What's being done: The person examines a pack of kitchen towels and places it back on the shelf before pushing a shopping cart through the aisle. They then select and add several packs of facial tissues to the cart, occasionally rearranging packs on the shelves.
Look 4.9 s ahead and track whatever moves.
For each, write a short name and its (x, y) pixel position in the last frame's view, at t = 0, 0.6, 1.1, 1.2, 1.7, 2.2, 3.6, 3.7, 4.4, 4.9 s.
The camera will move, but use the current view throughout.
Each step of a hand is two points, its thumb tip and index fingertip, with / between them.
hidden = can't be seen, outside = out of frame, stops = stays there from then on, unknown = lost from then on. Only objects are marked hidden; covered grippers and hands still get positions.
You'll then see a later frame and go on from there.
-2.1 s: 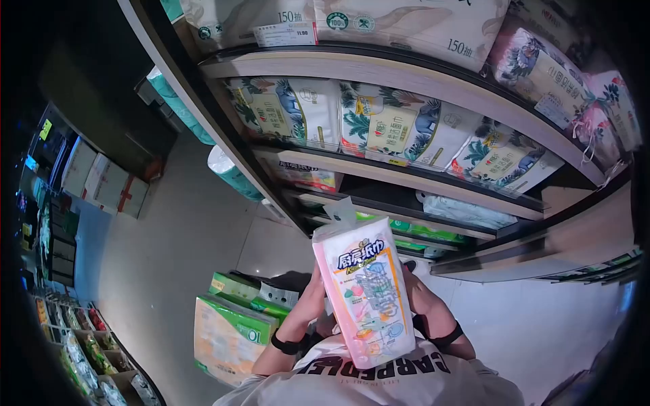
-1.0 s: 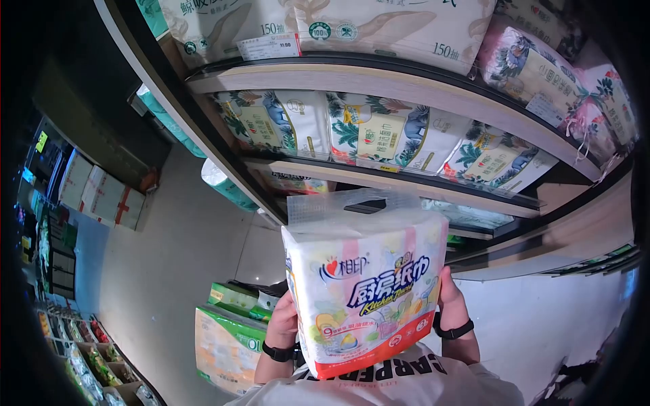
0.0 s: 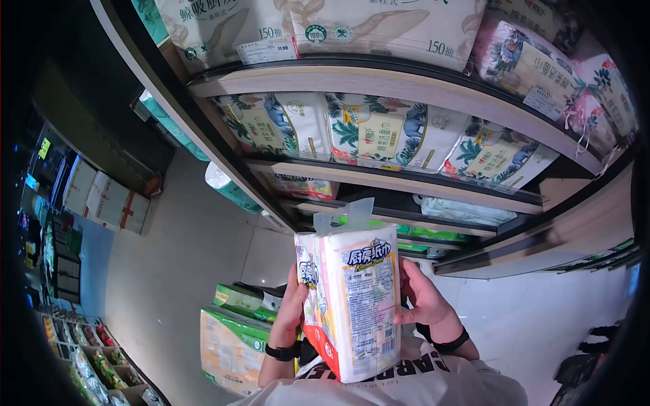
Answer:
white and red kitchen towel pack: (348, 299) (349, 294) (347, 294) (348, 294) (347, 294) (355, 295) (356, 288) (356, 288) (349, 283) (344, 281)
left hand: (304, 280)/(305, 261) (309, 281)/(308, 265) (310, 282)/(308, 266) (309, 282)/(308, 265) (309, 282)/(308, 265) (317, 282)/(313, 262) (317, 279)/(314, 264) (316, 279)/(314, 264) (311, 277)/(312, 267) unknown
right hand: (393, 318)/(388, 256) (370, 317)/(388, 252) (373, 297)/(387, 252) (375, 292)/(387, 253) (385, 288)/(392, 256) (398, 250)/(407, 233) (393, 269)/(407, 229) (392, 270)/(407, 230) (386, 295)/(400, 250) (375, 318)/(385, 268)

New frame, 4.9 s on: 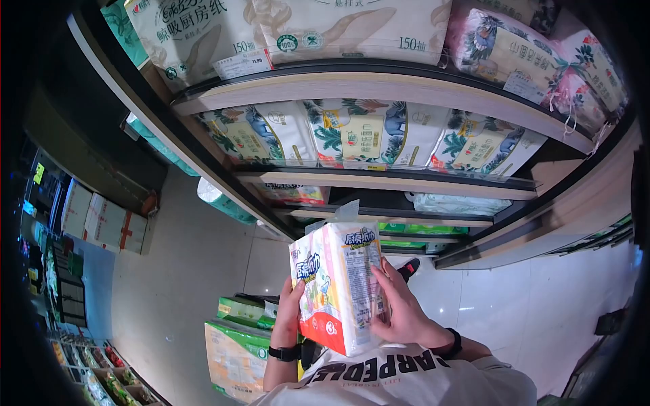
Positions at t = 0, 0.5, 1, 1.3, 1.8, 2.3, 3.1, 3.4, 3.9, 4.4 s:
white and red kitchen towel pack: (337, 284) (336, 290) (336, 283) (352, 273) (365, 272) (360, 267) (364, 267) (366, 229) (374, 208) (371, 197)
right hand: (372, 318)/(377, 268) (370, 345)/(366, 284) (362, 339)/(374, 269) (395, 282)/(412, 237) (415, 254)/(395, 255) (417, 258)/(406, 248) (391, 299)/(407, 256) (400, 256)/(420, 218) (398, 227)/(413, 202) (397, 202)/(409, 188)

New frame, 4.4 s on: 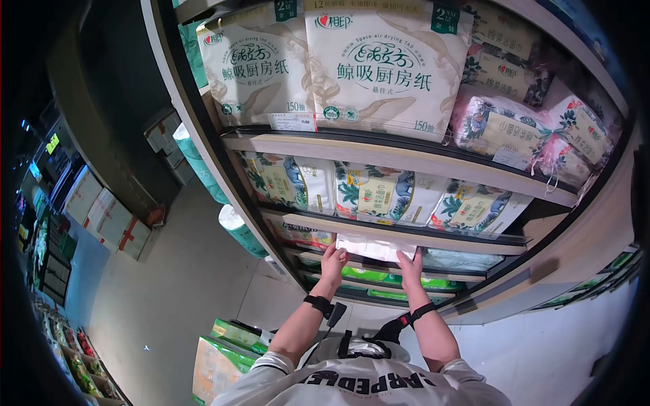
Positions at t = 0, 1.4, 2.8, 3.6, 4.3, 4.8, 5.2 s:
white and red kitchen towel pack: (305, 236) (308, 233) (301, 239) (312, 255) (310, 249) (318, 276) (327, 288)
left hand: (342, 249)/(342, 242) (334, 246)/(319, 228) (305, 255)/(314, 257) (302, 268)/(306, 268) (301, 260)/(304, 261) (307, 282)/(318, 288) (298, 312)/(317, 315)
right hand: (399, 253)/(411, 242) (382, 304)/(386, 301) (376, 319)/(380, 316) (378, 323)/(381, 320) (380, 330)/(383, 327) (356, 309)/(374, 284) (387, 283)/(366, 264)

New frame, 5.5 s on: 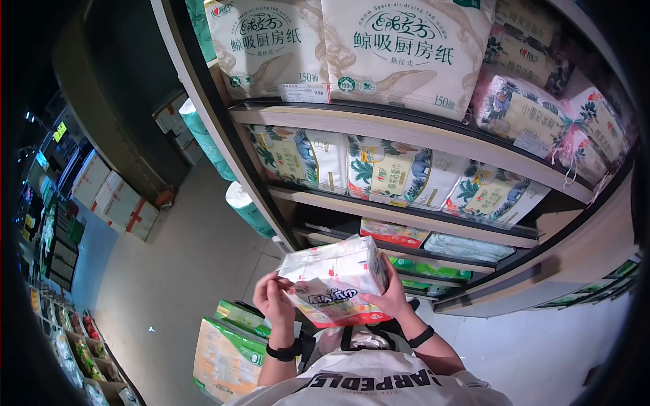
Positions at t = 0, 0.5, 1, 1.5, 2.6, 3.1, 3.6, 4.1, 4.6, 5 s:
white and red kitchen towel pack: (334, 283) (350, 296) (349, 300) (349, 298) (343, 298) (340, 298) (339, 304) (343, 311) (346, 301) (339, 300)
left hand: (274, 280)/(279, 272) (309, 289)/(308, 283) (311, 290)/(316, 287) (310, 289)/(315, 287) (303, 286)/(316, 287) (305, 289)/(317, 293) (320, 290)/(333, 293) (326, 303)/(343, 300) (318, 306)/(313, 282) (315, 303)/(305, 282)
right hand: (362, 297)/(384, 255) (378, 293)/(384, 276) (394, 286)/(378, 287) (394, 283)/(375, 287) (389, 287)/(380, 282) (365, 303)/(374, 278) (361, 308)/(362, 283) (370, 293)/(379, 274) (377, 298)/(381, 285) (370, 305)/(377, 287)

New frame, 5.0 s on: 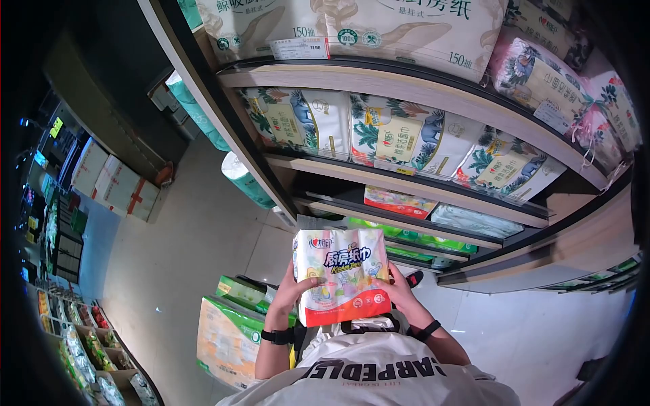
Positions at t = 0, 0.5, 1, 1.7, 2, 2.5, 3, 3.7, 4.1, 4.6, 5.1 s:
white and red kitchen towel pack: (342, 275) (342, 275) (343, 270) (342, 273) (342, 252) (338, 212) (323, 210) (321, 196) (324, 191) (321, 189) (329, 183)
left hand: (316, 280)/(306, 257) (310, 280)/(308, 262) (313, 270)/(313, 263) (316, 275)/(312, 264) (313, 268)/(308, 252) (295, 212)/(286, 200) (279, 217)/(282, 207) (292, 195)/(291, 188) (294, 201)/(290, 192) (297, 198)/(302, 190) (301, 181)/(305, 177)
right hand: (374, 281)/(382, 261) (373, 281)/(373, 269) (372, 281)/(380, 258) (371, 291)/(379, 263) (370, 282)/(390, 244) (357, 246)/(366, 222) (364, 226)/(369, 200) (350, 212)/(363, 183) (349, 211)/(359, 186) (346, 202)/(355, 188) (344, 194)/(352, 181)

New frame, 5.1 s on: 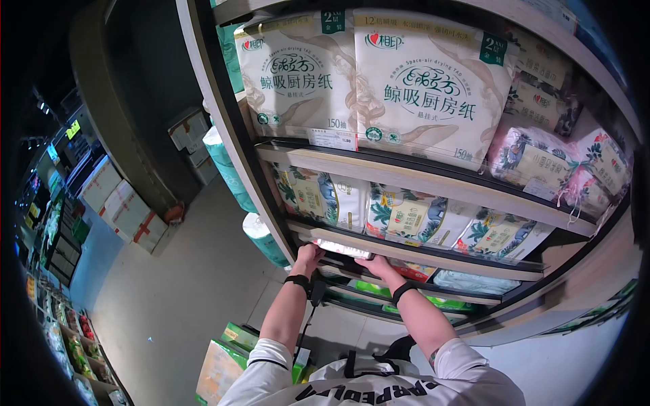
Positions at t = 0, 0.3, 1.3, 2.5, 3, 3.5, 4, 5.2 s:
white and red kitchen towel pack: (409, 270) (409, 270) (400, 267) (391, 265) stops
yellow-handled cart loaded with tissue packs: (232, 367) (232, 367) (232, 367) (232, 367) (261, 392) outside outside (207, 385)
left hand: (316, 245)/(320, 242) (312, 244)/(309, 241) (321, 371)/(316, 365) (315, 374)/(311, 368) outside outside outside outside
right hand: (355, 260)/(363, 248) (358, 255)/(369, 247) (434, 258)/(442, 255) (416, 310)/(417, 308) (445, 390)/(445, 388) (387, 377)/(387, 362) outside/(289, 401) outside

